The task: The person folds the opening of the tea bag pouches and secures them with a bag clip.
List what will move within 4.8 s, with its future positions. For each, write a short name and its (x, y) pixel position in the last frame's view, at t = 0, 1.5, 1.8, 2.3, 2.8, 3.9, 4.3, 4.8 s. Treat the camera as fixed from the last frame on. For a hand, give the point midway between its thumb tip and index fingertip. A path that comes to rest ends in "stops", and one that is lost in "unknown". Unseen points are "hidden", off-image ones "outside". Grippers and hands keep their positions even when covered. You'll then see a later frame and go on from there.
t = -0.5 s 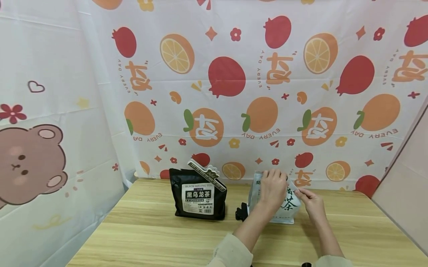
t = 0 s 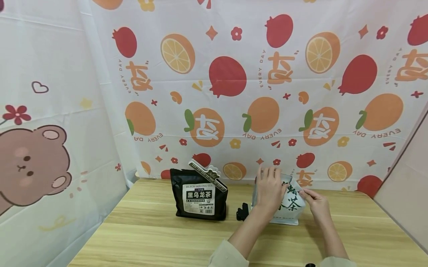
black bag clip: (243, 213) (243, 213) (246, 217) (246, 216) hidden (247, 202) (249, 196) (250, 190)
left hand: (274, 178) (234, 197) (231, 205) (229, 211) unknown

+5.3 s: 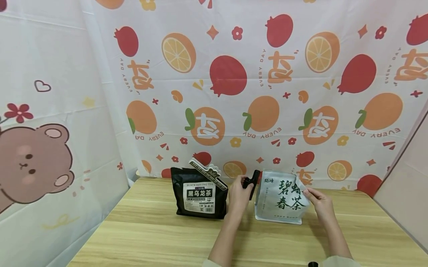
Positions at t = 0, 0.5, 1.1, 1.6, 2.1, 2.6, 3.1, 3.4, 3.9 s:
black bag clip: (251, 183) (252, 174) (262, 166) (273, 167) (278, 167) (281, 163) (286, 165) stops
left hand: (239, 181) (241, 172) (251, 166) (262, 166) (268, 166) (270, 162) (278, 163) stops
right hand: (294, 190) (293, 190) (288, 189) (285, 190) stops

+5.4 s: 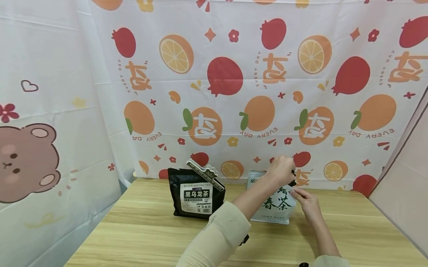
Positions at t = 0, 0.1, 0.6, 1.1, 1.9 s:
black bag clip: (293, 179) (293, 179) (292, 186) stops
left hand: (279, 174) (279, 175) (284, 180) stops

